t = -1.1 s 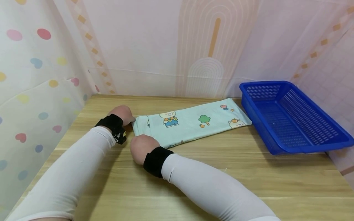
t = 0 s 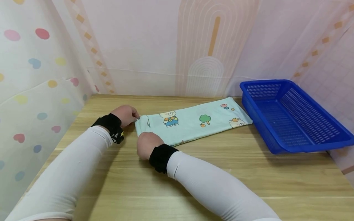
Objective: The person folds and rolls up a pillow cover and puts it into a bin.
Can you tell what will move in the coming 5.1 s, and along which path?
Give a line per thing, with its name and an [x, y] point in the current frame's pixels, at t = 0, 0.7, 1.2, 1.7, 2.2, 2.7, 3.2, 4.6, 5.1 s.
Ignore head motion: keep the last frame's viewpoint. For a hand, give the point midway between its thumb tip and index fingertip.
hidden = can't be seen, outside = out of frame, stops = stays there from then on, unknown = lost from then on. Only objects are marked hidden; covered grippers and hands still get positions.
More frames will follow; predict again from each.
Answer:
left hand: [129, 119] [131, 119] [130, 119] [132, 119] [134, 119] [135, 120] [134, 120] [137, 119] [137, 120]

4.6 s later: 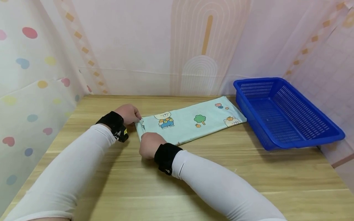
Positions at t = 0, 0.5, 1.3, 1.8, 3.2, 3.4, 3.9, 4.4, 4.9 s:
left hand: [132, 120] [132, 121] [130, 123] [131, 123] [132, 126] [133, 125] [136, 123] [134, 125] [134, 127]
right hand: [138, 150] [136, 150] [135, 152] [139, 149] [141, 152] [144, 151] [148, 148] [148, 149] [146, 152]

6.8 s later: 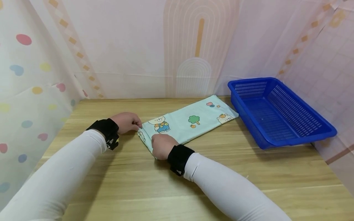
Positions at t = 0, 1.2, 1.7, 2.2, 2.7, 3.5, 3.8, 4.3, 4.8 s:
left hand: [132, 129] [133, 132] [137, 129] [138, 129] [136, 132] [140, 128] [142, 128] [140, 134] [140, 132]
right hand: [147, 149] [149, 154] [151, 151] [151, 148] [146, 155] [153, 149] [154, 150] stops

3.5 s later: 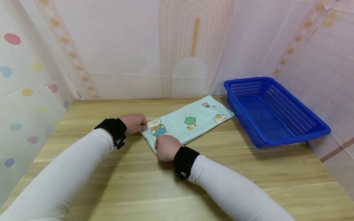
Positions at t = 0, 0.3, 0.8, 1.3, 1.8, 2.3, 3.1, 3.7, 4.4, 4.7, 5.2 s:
left hand: [137, 130] [138, 130] [137, 136] [137, 134] [135, 135] [138, 133] [139, 133] [141, 132] [145, 129] [145, 131] [144, 132]
right hand: [151, 151] [151, 152] [155, 152] [154, 153] [154, 154] [158, 152] [161, 149] [158, 156] [163, 149] [164, 151] [160, 149]

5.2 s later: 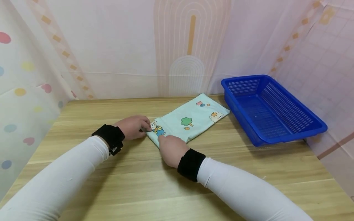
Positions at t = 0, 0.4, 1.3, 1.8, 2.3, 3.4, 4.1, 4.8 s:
mint green cartoon pillow cover: [186, 124] [186, 124] [188, 123] [187, 123] [178, 124] [182, 131] stops
left hand: [141, 132] [142, 132] [146, 129] [144, 130] [135, 147] [159, 162] [160, 159] [157, 160]
right hand: [157, 149] [158, 154] [163, 147] [162, 154] [165, 153] [197, 162] [195, 157] [196, 161]

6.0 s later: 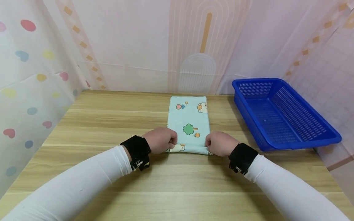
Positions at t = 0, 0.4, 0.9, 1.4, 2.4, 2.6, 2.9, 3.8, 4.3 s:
right hand: [199, 149] [199, 149] [199, 152] [198, 148] [199, 145] [198, 144] [195, 146] [192, 146] [191, 146]

